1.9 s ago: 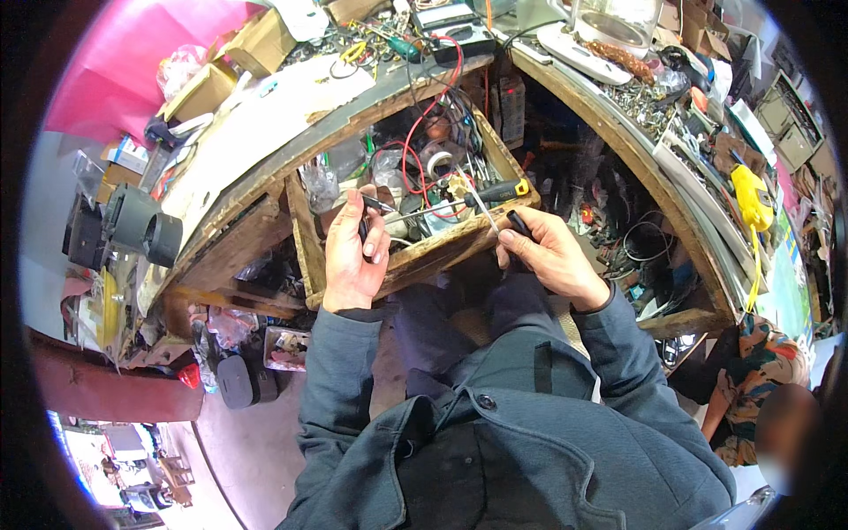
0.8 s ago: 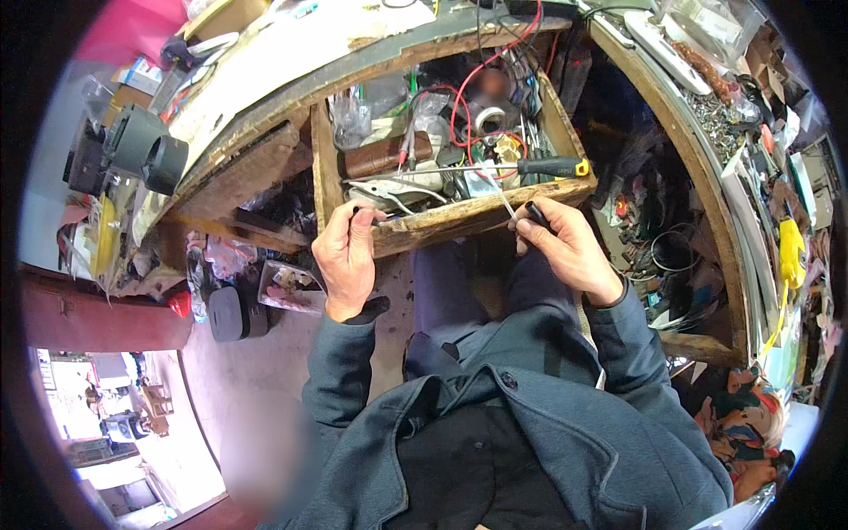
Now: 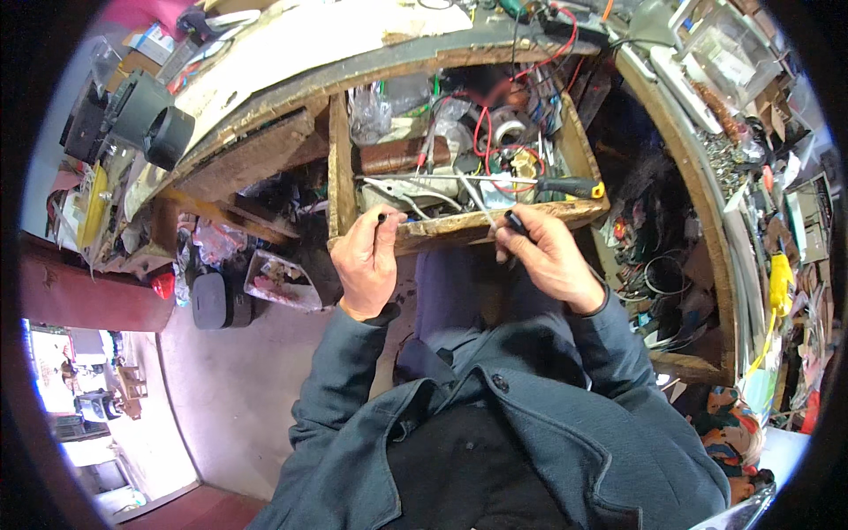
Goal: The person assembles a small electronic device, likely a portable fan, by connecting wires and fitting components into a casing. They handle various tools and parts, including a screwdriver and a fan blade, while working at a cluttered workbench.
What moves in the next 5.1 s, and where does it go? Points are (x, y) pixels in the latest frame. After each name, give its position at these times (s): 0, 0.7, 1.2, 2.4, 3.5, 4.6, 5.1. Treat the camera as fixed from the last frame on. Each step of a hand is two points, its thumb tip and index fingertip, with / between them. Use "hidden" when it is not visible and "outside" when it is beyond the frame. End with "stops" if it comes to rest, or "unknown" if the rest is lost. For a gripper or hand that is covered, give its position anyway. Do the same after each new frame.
short black pen grip tube: (382, 217) (365, 195) (373, 192) (362, 187) (363, 200) (365, 191) (359, 190)
black pen barrel: (515, 223) (476, 173) outside (471, 15) stops
thin white pen refill: (477, 201) (427, 156) hidden hidden hidden hidden hidden
left hand: (390, 214)/(389, 211) (353, 181)/(367, 184) (383, 197)/(381, 184) (343, 184)/(356, 182) (344, 190)/(358, 188) (348, 190)/(359, 185) (338, 190)/(350, 183)
right hand: (498, 234)/(495, 235) (456, 184)/(463, 185) (385, 1)/(401, 0) (424, 154)/(421, 147) (384, 205)/(388, 194) (382, 196)/(390, 199) (386, 194)/(388, 191)

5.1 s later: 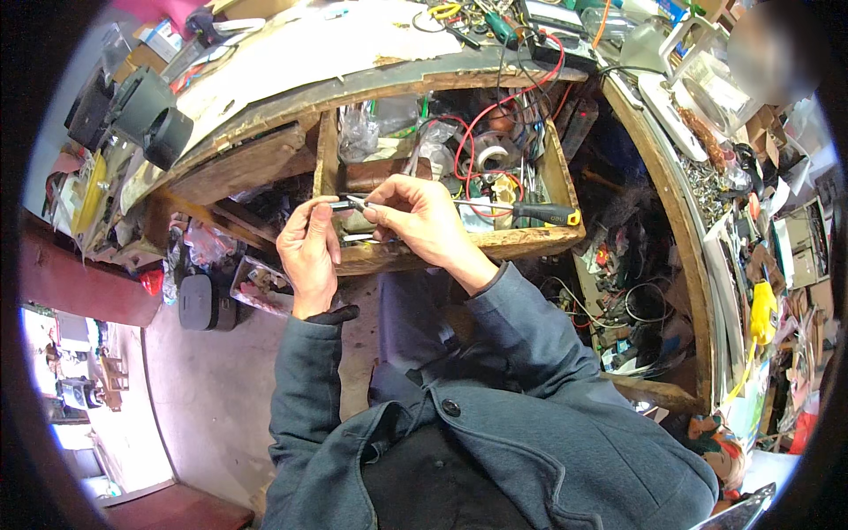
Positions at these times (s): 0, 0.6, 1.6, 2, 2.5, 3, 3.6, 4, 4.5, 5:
small black-handled screwdriver: hidden hidden (292, 215) (294, 209) (294, 213) (289, 218) (281, 227) (294, 223) (312, 218) (331, 214)
short black pen grip tube: (341, 205) (338, 204) (356, 208) (357, 211) (360, 209) (359, 205) (356, 201) (360, 205) (359, 209) (367, 188)
left hand: (320, 205)/(332, 198) (318, 204)/(332, 199) (341, 206)/(350, 200) (344, 211)/(349, 204) (348, 209)/(353, 202) (345, 206)/(350, 198) (337, 204)/(344, 194) (366, 212)/(359, 197) (365, 219)/(353, 187) (323, 171)/(349, 168)
right hand: (366, 212)/(368, 208) (370, 217)/(366, 208) (445, 40)/(448, 33) (456, 44)/(459, 43) (451, 51)/(452, 43) (452, 43)/(452, 38) (370, 201)/(365, 177) (376, 204)/(371, 198) (370, 215)/(358, 207) (380, 195)/(362, 182)

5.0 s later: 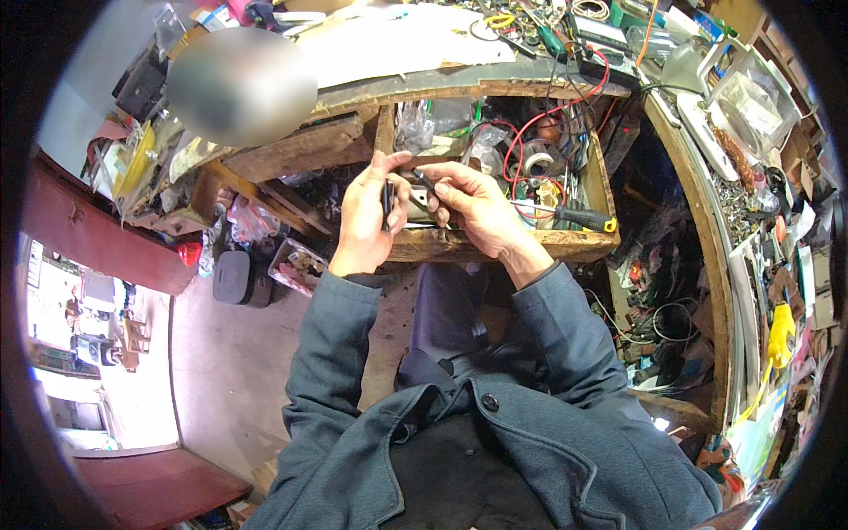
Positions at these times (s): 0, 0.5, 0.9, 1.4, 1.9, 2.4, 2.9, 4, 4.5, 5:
small black-handled screwdriver: (387, 199) (383, 192) (398, 224) hidden hidden hidden hidden hidden hidden hidden
short black pen grip tube: (423, 179) (423, 180) (419, 176) (421, 180) (404, 174) hidden hidden (395, 193) (397, 192) (401, 182)
left hand: (384, 158)/(408, 159) (367, 171)/(375, 157) (401, 172)/(407, 160) (410, 177)/(413, 168) (388, 170)/(391, 162) (377, 180)/(380, 171) (389, 171)/(393, 163) (387, 195)/(385, 183) (388, 193)/(383, 181) (393, 182)/(390, 172)
right hand: (435, 187)/(418, 173) (434, 187)/(419, 175) (431, 185)/(412, 170) (434, 182)/(423, 177) (534, 173)/(528, 172) (473, 219)/(476, 206) (471, 220)/(479, 211) (578, 172)/(579, 164) (571, 181)/(571, 171) (558, 181)/(560, 173)

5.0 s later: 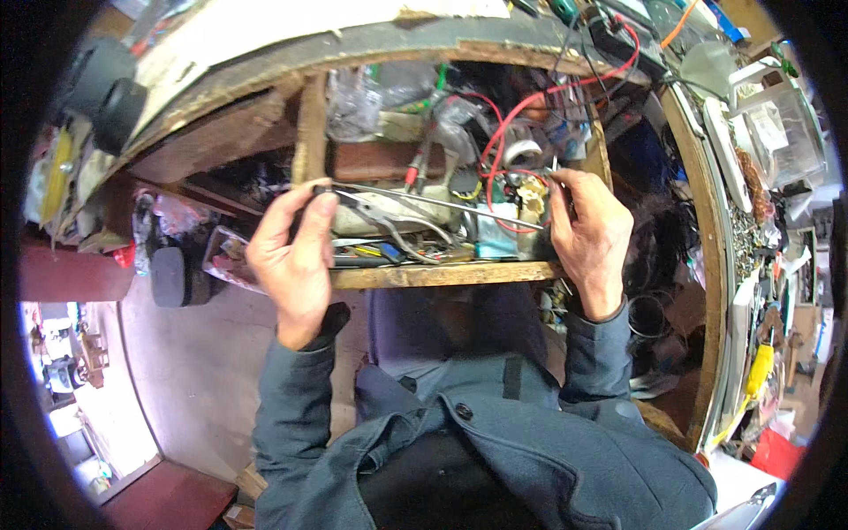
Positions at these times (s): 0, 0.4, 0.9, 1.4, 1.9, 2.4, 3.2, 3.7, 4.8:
small black-handled screwdriver: hidden hidden (306, 226) (330, 242) (327, 248) (324, 254) (247, 233) (252, 235) (268, 226)
short black pen grip tube: (337, 195) (335, 185) (324, 169) (350, 184) (364, 193) (357, 196) (348, 177) (350, 184) (386, 185)
black pen barrel: outside outside outside outside outside outside outside (449, 36) (404, 165)
left hand: (325, 197)/(320, 180) (311, 179)/(323, 168) (299, 164)/(310, 160) (337, 183)/(347, 168) (351, 195)/(361, 184) (330, 194)/(339, 183) (323, 171)/(336, 164) (338, 177)/(346, 168) (380, 206)/(375, 188)
right hand: (553, 187)/(557, 178) (545, 185)/(552, 184) (541, 175)/(546, 170) (356, 204)/(361, 184) (367, 208)/(371, 191) (370, 210)/(373, 192) (532, 5)/(533, 7) (487, 33)/(481, 24) (412, 149)/(401, 138)

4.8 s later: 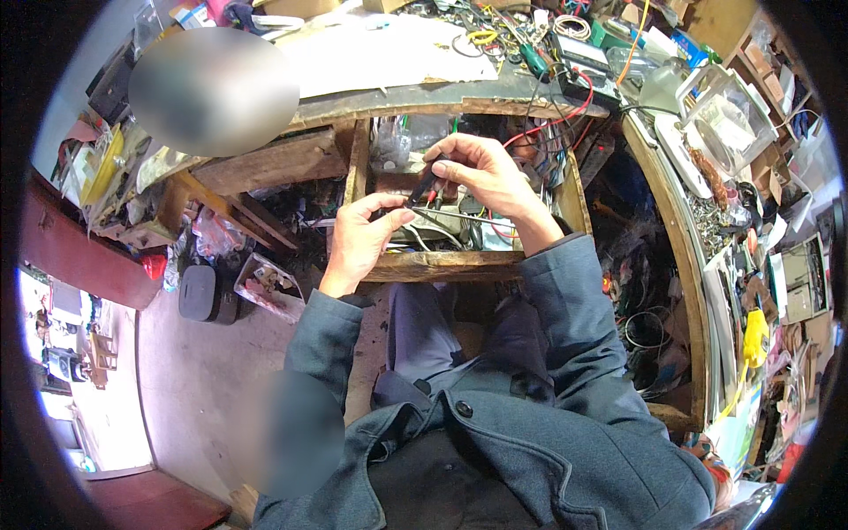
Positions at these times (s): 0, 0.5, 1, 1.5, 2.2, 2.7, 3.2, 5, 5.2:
short black pen grip tube: (413, 197) (408, 197) (406, 198) (402, 196) (406, 198) (409, 198) (412, 197) (391, 192) (387, 188)
black pen barrel: (427, 178) (423, 170) (422, 167) (419, 163) (422, 166) (424, 165) (424, 173) (402, 210) (400, 212)
left hand: (408, 215)/(405, 203) (403, 214)/(399, 195) (397, 210)/(396, 190) (396, 211)/(393, 189) (399, 211)/(395, 187) (403, 210)/(394, 184) (404, 213)/(395, 185) (399, 212)/(397, 203) (396, 206)/(397, 198)
right hand: (433, 168)/(425, 163) (419, 172)/(410, 153) (416, 169)/(407, 135) (407, 178)/(403, 147) (406, 181)/(413, 156) (412, 178)/(416, 159) (419, 173)/(422, 162) (403, 228)/(405, 212) (401, 230)/(408, 215)

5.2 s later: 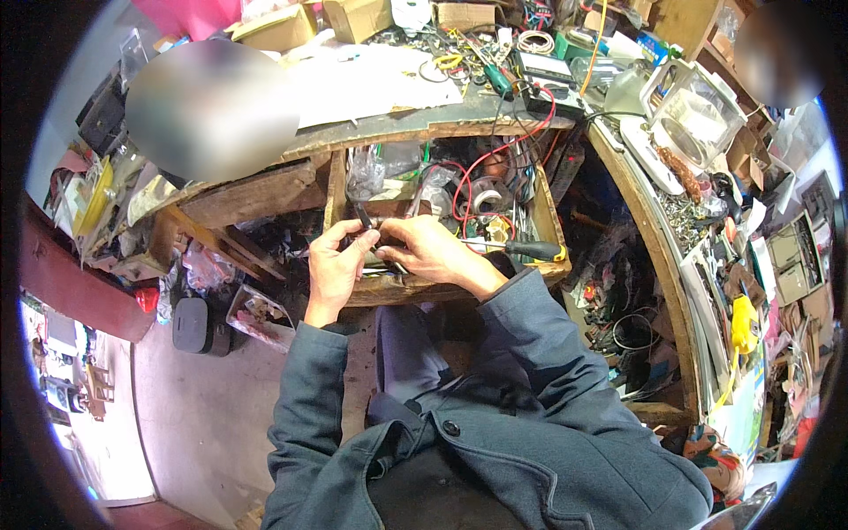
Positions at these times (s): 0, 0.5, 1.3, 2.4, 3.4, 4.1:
small black-handled screwdriver: hidden (353, 253) (362, 239) hidden (356, 106) (356, 106)
short black pen grip tube: (363, 216) (375, 204) (380, 190) (390, 177) (390, 187) (403, 172)
black pen barrel: (375, 238) (384, 225) (391, 214) (397, 203) (398, 211) (409, 195)
left hand: (372, 233)/(373, 225) (347, 227)/(359, 210) (354, 224)/(352, 208) (360, 87)/(357, 79) (429, 93)/(427, 86) (384, 212)/(382, 202)
right hand: (378, 255)/(384, 241) (384, 238)/(394, 230) (392, 232)/(405, 224) (396, 218)/(407, 210) (398, 226)/(410, 219) (406, 210)/(419, 205)

